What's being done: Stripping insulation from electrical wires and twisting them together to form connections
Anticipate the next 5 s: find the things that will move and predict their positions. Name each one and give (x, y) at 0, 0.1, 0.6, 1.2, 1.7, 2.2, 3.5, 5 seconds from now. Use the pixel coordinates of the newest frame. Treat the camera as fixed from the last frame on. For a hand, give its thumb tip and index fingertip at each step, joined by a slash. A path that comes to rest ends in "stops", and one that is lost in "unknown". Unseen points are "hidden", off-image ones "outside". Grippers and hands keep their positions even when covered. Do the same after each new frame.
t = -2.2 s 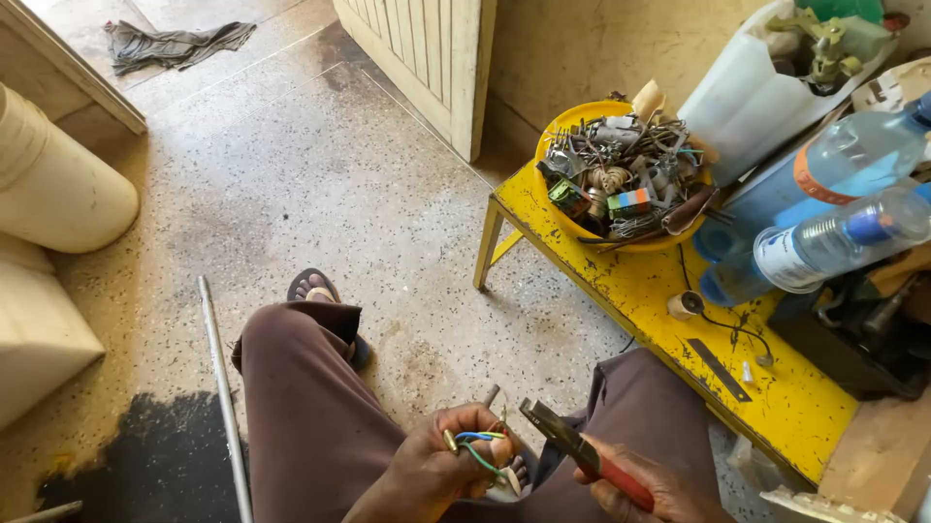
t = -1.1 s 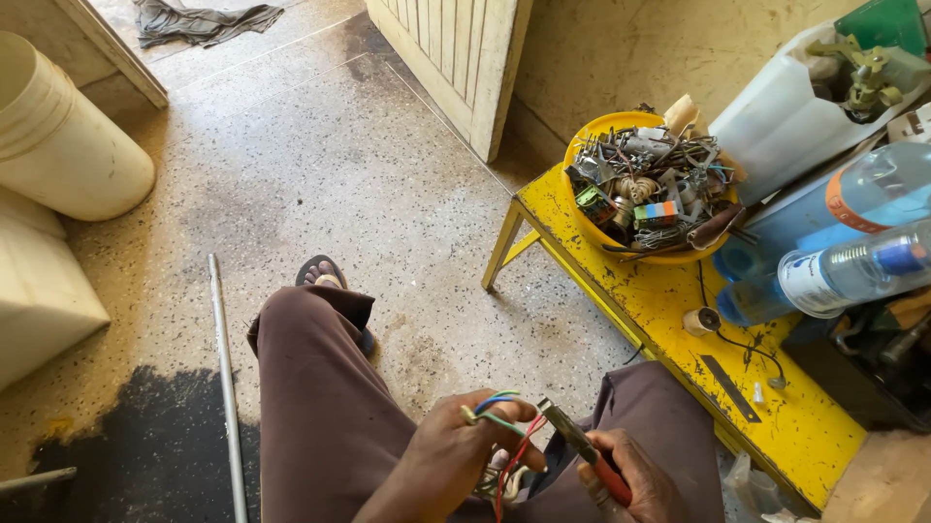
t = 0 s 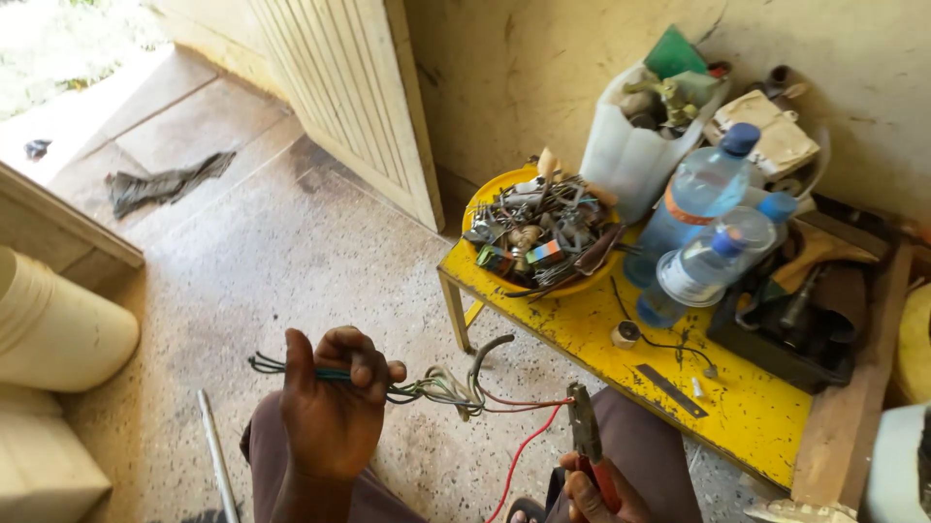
red-handled pliers: (589, 447) (588, 446) (563, 452) (543, 438) (534, 445) (539, 458) stops
bundle of coloured wires: (436, 389) (448, 385) (502, 428) (479, 414) (461, 423) (461, 459) (442, 441) (461, 505)
left hand: (292, 334)/(356, 339) (324, 334)/(375, 336) (504, 431)/(497, 390) (474, 414)/(462, 425) (479, 428)/(484, 415) (481, 433)/(482, 447) (477, 435)/(474, 450) (490, 449)/(482, 454)
right hand: (578, 472)/(562, 463) (577, 469)/(562, 461) (555, 472)/(544, 470) (531, 458)/(527, 472) (523, 463)/(528, 486) (534, 482)/(533, 475) (542, 478)/(538, 466) (535, 487)/(535, 478)

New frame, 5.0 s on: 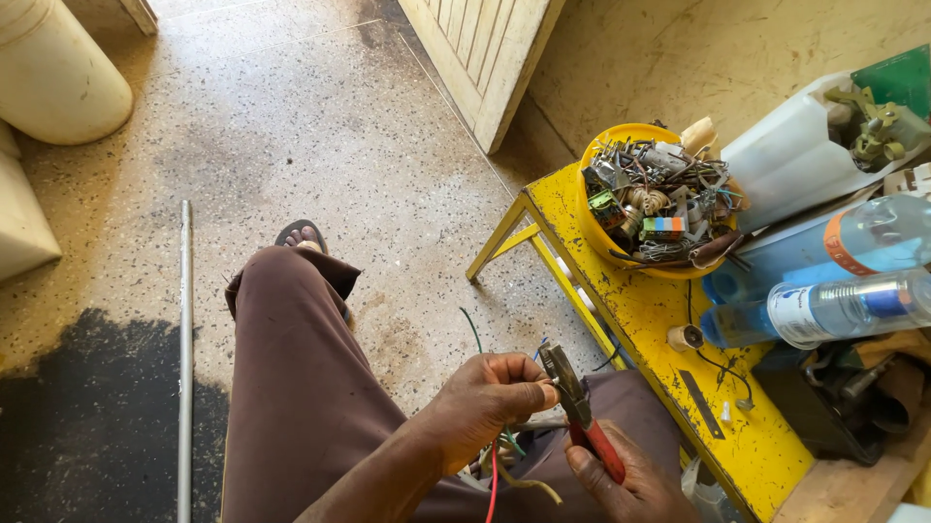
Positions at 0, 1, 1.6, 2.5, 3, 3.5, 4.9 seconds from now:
bundle of coloured wires: (505, 436) (489, 378) (486, 375) (497, 376) (510, 429) (498, 376) (491, 372)
left hand: (555, 395)/(545, 397) (545, 383)/(536, 406) (551, 393)/(536, 410) (548, 402)/(543, 411) (549, 399)/(551, 411) (551, 395)/(540, 414) (547, 394)/(531, 418)
right hand: (571, 445)/(559, 434) (577, 454)/(567, 441) (572, 452)/(563, 444) (576, 459)/(563, 431) (577, 462)/(564, 439) (574, 457)/(572, 418) (573, 460)/(566, 432)

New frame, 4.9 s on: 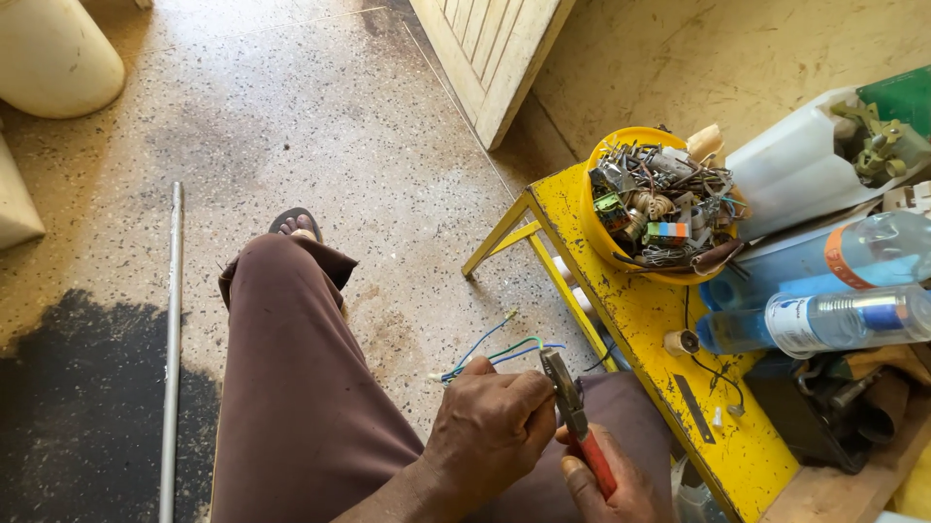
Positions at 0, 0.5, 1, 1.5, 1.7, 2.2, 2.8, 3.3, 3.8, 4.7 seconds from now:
red-handled pliers: (577, 426) (598, 431) (668, 378) (650, 349) (651, 343) (673, 351) (673, 351) (673, 351) (673, 351) (656, 346)
bundle of coloured wires: (492, 372) (510, 439) (512, 433) (506, 429) (516, 423) (511, 422) (522, 429) (522, 445) (527, 455) (536, 445)
left hand: (547, 396)/(530, 419) (556, 392)/(557, 395) (521, 377)/(555, 383) (526, 372)/(531, 364) (526, 371)/(528, 361) (533, 390)/(526, 375) (530, 392)/(526, 383) (523, 407)/(530, 408) (534, 418)/(542, 427) (530, 432)/(538, 430)
right hand: (568, 461)/(560, 433) (580, 474)/(560, 434) (647, 399)/(675, 378) (622, 378)/(659, 373) (634, 368)/(656, 358) (513, 410)/(513, 402) (551, 403)/(545, 399) (527, 420)/(531, 431) (542, 436)/(551, 437) (633, 395)/(675, 379)

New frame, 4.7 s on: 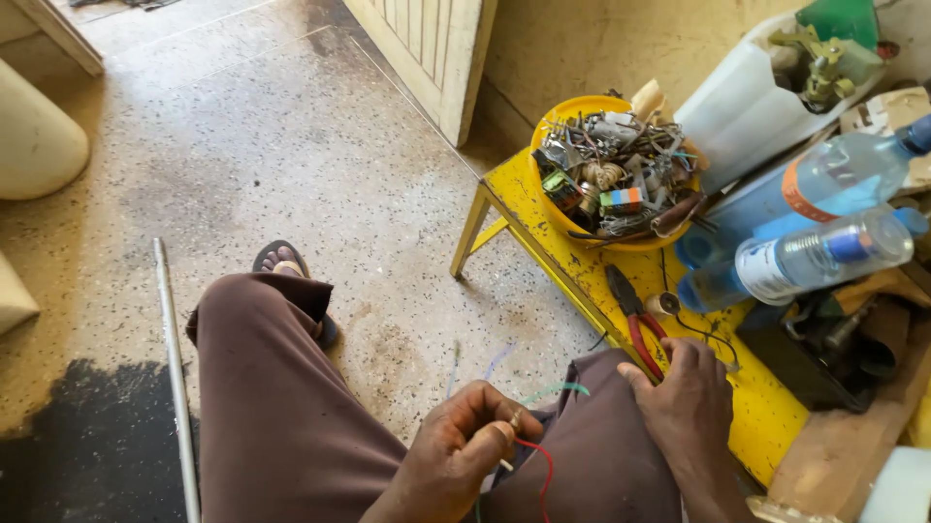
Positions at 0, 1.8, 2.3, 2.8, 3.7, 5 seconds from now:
red-handled pliers: (637, 320) hidden (619, 511) (759, 470) (583, 514) hidden
bundle of coloured wires: (516, 443) (449, 419) (512, 509) (412, 443) (462, 503) (414, 452)
left hand: (509, 431)/(517, 428) (500, 487)/(507, 483) (490, 489)/(499, 496) (413, 455)/(410, 466) (463, 475)/(476, 495) outside

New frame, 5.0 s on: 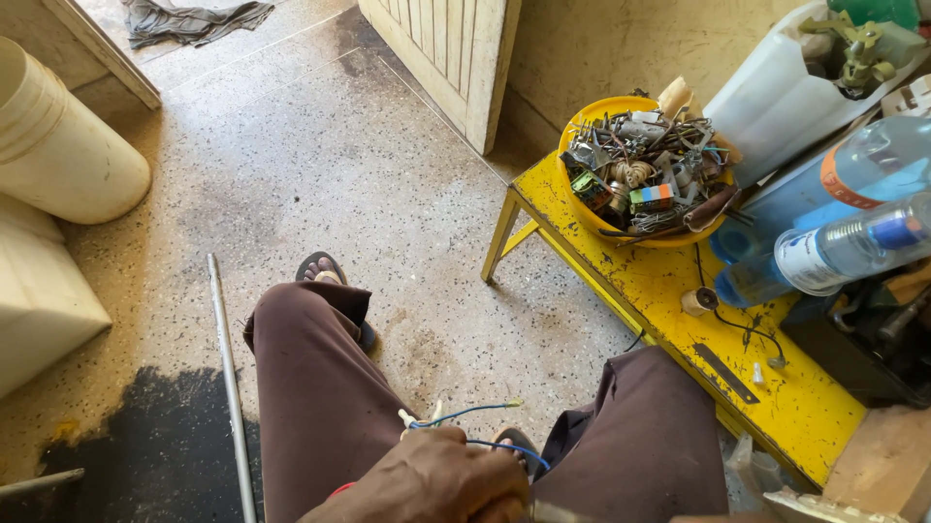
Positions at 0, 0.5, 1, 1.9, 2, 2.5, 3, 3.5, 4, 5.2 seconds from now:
red-handled pliers: hidden hidden (657, 430) (662, 294) stops
bundle of coloured wires: (463, 429) (466, 406) (526, 447) (533, 430) (535, 427) (491, 393) (503, 387) (529, 404) (522, 403) (548, 441)
left hand: (521, 511)/(511, 500) (452, 388)/(452, 393) (524, 397)/(534, 407) (524, 375)/(554, 368) (526, 365)/(551, 365) (491, 355)/(505, 335) (496, 349)/(511, 352) (514, 352)/(519, 379) (507, 361)/(510, 381) (552, 410)/(563, 404)

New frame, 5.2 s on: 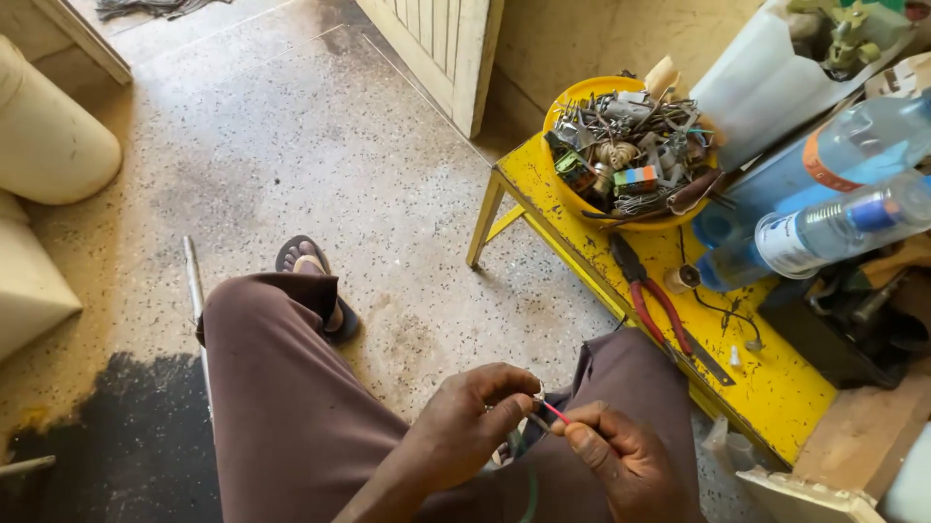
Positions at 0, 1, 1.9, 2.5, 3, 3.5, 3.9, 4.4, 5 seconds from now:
red-handled pliers: (644, 288) (644, 288) (639, 285) (578, 380) (544, 383) (535, 385) (525, 378) (505, 379) (442, 307)
bundle of coloured wires: (527, 433) (520, 441) (534, 413) (514, 409) (504, 419) (495, 425) (495, 407) (471, 340) (388, 243)
left hand: (531, 401)/(542, 395) (529, 381)/(531, 391) (520, 361)/(526, 364) (511, 353)/(504, 348) (502, 348)/(489, 348) (498, 357)/(486, 353) (492, 368)/(478, 370) (528, 367)/(523, 370) (412, 293)/(414, 289)
right hand: (574, 429)/(555, 430) (548, 412)/(547, 417) (626, 320)/(653, 302) (594, 433)/(567, 396) (561, 436)/(525, 394) (545, 424)/(529, 411) (525, 414)/(525, 402) (506, 396)/(492, 360) (427, 336)/(425, 364)

